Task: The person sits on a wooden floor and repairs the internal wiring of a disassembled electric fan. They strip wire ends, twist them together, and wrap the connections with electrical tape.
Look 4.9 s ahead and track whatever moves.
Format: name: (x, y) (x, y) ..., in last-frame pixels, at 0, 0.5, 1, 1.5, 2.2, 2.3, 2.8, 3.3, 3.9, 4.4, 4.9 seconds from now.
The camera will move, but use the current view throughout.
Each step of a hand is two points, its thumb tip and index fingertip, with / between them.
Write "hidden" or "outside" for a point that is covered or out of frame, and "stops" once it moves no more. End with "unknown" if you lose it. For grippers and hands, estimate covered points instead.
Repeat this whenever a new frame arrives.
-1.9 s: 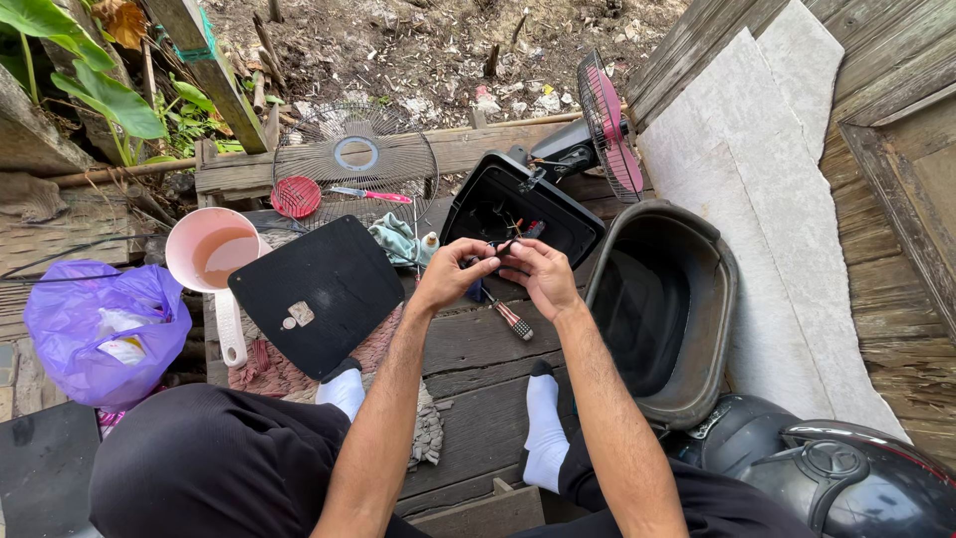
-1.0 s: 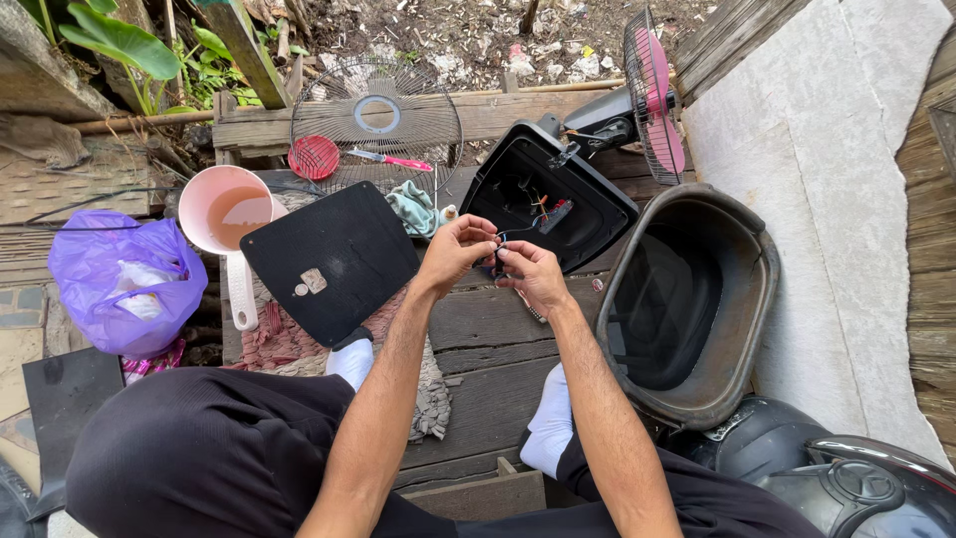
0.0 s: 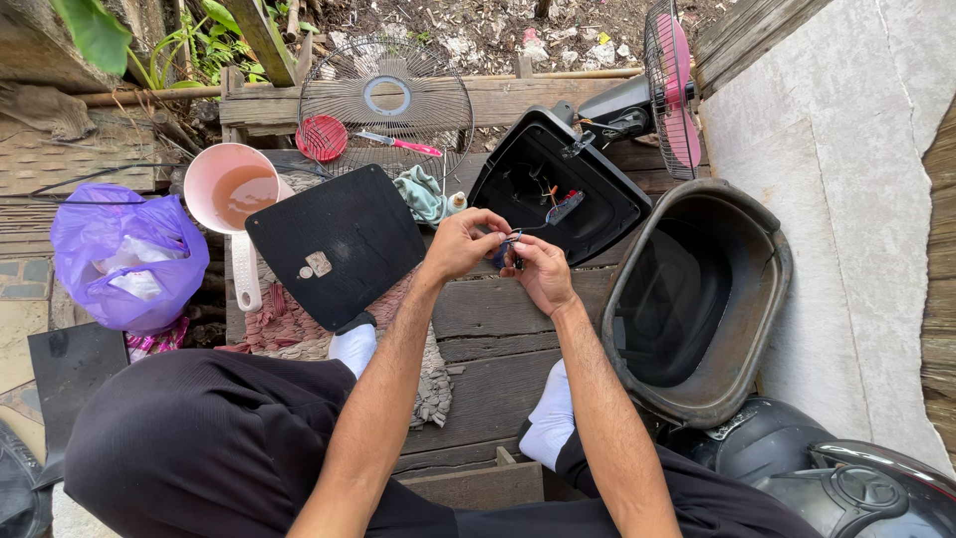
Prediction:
left hand: (501, 235)/(504, 231) (504, 238)/(508, 227) (501, 239)/(504, 233) (498, 239)/(504, 228) (502, 245)/(501, 239) (503, 246)/(499, 242) (499, 249)/(500, 242) (500, 248)/(502, 237) (497, 263)/(502, 242) (505, 252)/(503, 241) (496, 233)/(499, 235)
right hand: (523, 244)/(506, 239) (521, 242)/(513, 235) (512, 246)/(506, 242) (514, 246)/(507, 240) (511, 253)/(505, 248) (514, 252)/(507, 248) (522, 249)/(509, 251) (526, 240)/(505, 252) (548, 230)/(501, 248) (551, 232)/(501, 245) (534, 238)/(505, 245)

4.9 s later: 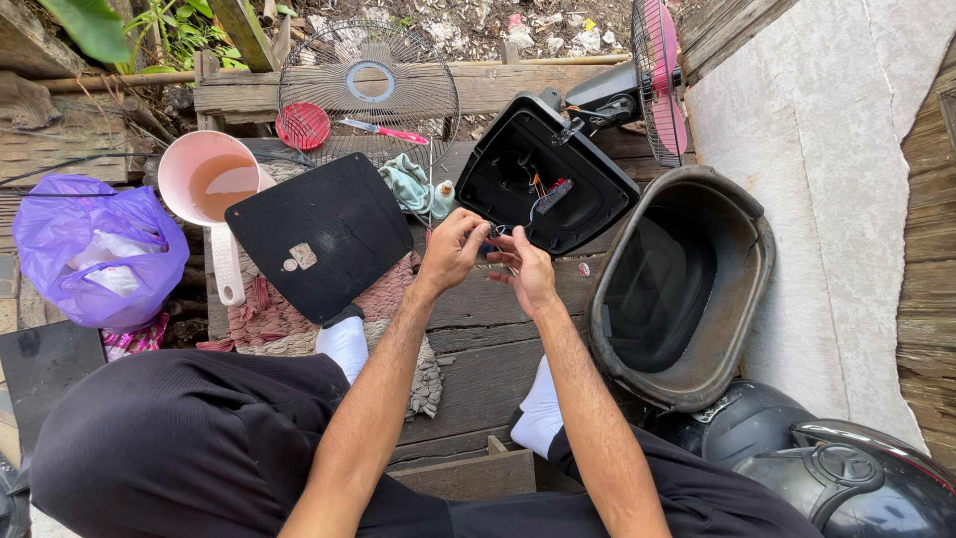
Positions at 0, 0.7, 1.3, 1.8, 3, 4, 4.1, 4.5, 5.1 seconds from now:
right hand: (523, 231)/(494, 238) (501, 244)/(496, 245) (504, 245)/(497, 252) (498, 245)/(491, 253) (501, 238)/(505, 222) (504, 246)/(503, 222) (501, 248)/(500, 225) (505, 247)/(505, 227) (507, 242)/(508, 222)

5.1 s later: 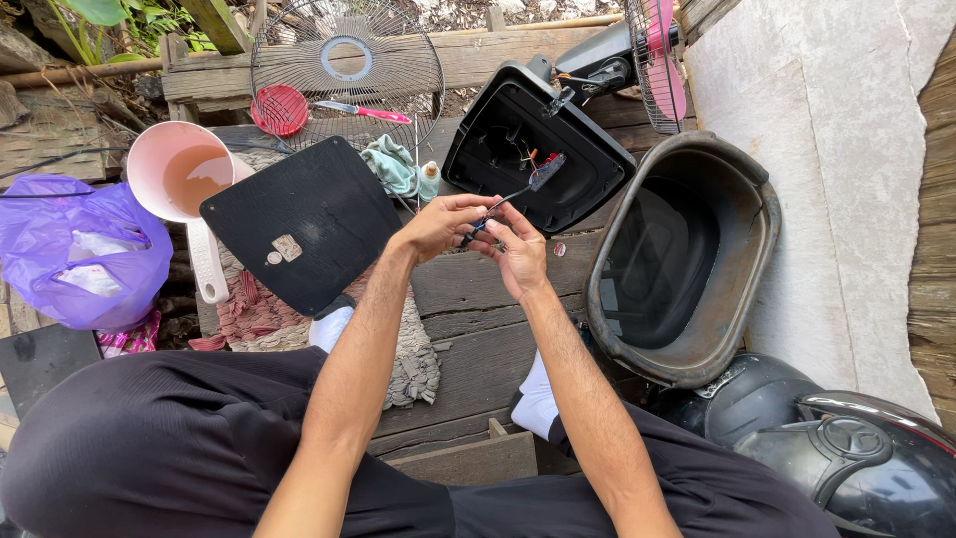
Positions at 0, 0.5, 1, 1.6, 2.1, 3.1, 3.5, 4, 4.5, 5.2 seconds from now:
left hand: (481, 209)/(493, 205) (470, 209)/(478, 200) (483, 223)/(480, 213) (480, 221)/(477, 215) (476, 212)/(476, 210) (477, 218)/(476, 215) (475, 213)/(478, 211) (475, 216)/(477, 212) (476, 230)/(477, 224) (477, 223)/(476, 224)
right hand: (494, 223)/(495, 201) (492, 224)/(492, 199) (491, 217)/(494, 192) (485, 220)/(491, 195) (485, 220)/(488, 204) (485, 220)/(479, 209) (484, 221)/(479, 208) (530, 213)/(500, 214) (486, 220)/(483, 218) (492, 218)/(481, 218)

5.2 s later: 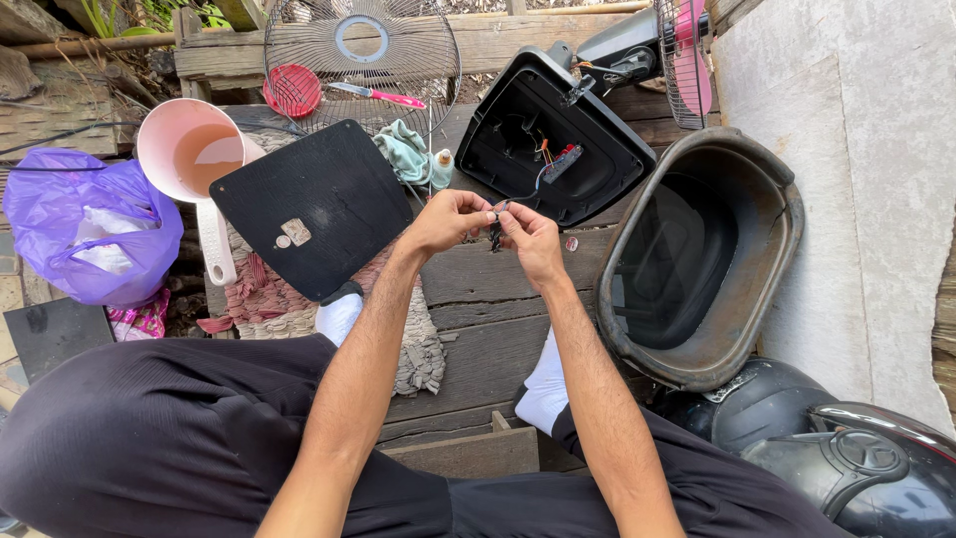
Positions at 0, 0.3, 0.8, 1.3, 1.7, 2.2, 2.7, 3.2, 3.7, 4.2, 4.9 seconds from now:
black fan wire bundle with taped joints: (496, 221) (495, 220) (495, 221) (492, 214) (498, 205) (505, 199) (499, 213) (502, 211) (500, 219) (494, 228) (491, 215)
left hand: (491, 215)/(490, 216) (489, 215)/(490, 216) (488, 213)/(490, 216) (488, 206)/(491, 209) (492, 203)/(491, 200) (501, 215)/(500, 204) (501, 225)/(503, 207) (501, 214)/(499, 190) (492, 218)/(498, 197) (489, 223)/(493, 206) (490, 203)/(482, 198)
right hand: (507, 210)/(495, 210) (506, 216)/(507, 208) (497, 215)/(494, 206) (497, 214)/(494, 205) (501, 210)/(500, 200) (511, 205)/(532, 195) (511, 212)/(524, 202) stops

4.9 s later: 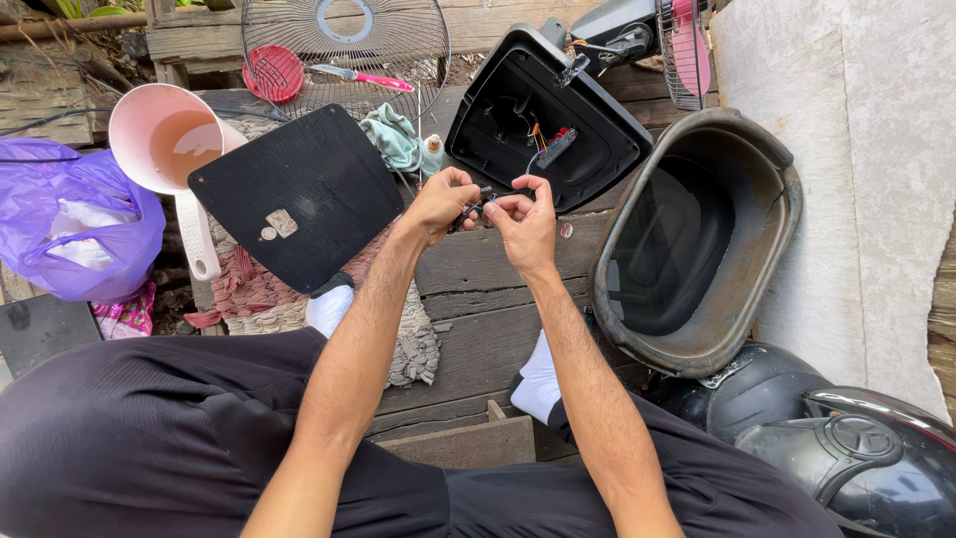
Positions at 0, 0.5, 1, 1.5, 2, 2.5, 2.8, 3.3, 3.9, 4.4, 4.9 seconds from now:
left hand: (479, 191)/(472, 186) (476, 196)/(480, 200) (475, 186)/(470, 191) (478, 188)/(477, 193) (475, 199)/(475, 194) (482, 182)/(479, 179) (485, 183)/(484, 178) (487, 194)/(484, 177) (480, 185)/(480, 171) (484, 192)/(477, 177) (481, 182)/(473, 165)
right hand: (489, 205)/(512, 186) (485, 204)/(497, 202) (496, 202)/(493, 186) (487, 199)/(490, 193) (487, 203)/(491, 203) (492, 196)/(504, 189) (495, 195)/(500, 188) (496, 195)/(488, 195) (496, 200)/(488, 197) (494, 202)/(487, 205) (513, 185)/(492, 198)

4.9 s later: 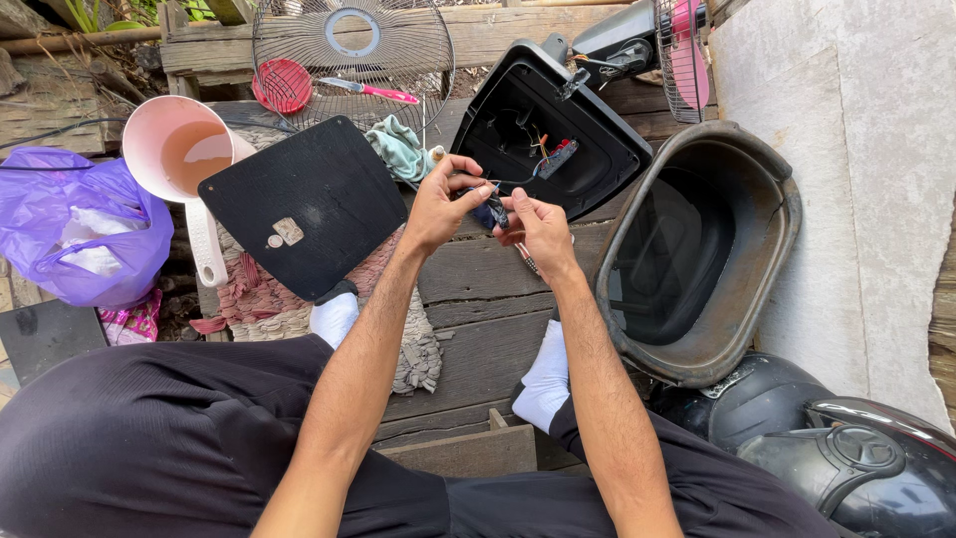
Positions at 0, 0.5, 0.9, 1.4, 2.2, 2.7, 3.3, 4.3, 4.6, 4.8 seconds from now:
left hand: (486, 191)/(477, 174) (483, 192)/(473, 175) (486, 196)/(472, 182) (480, 195)/(474, 177) (487, 202)/(484, 189) (488, 195)/(486, 182) (503, 205)/(493, 182) (494, 215)/(498, 213) (491, 220)/(496, 210) (492, 226)/(496, 216)
right hand: (517, 194)/(496, 206) (501, 209)/(494, 207) (524, 194)/(498, 201) (504, 203)/(496, 200) (505, 212)/(501, 206) (503, 208)/(499, 199) (515, 210)/(510, 210) (505, 213)/(506, 216) stops

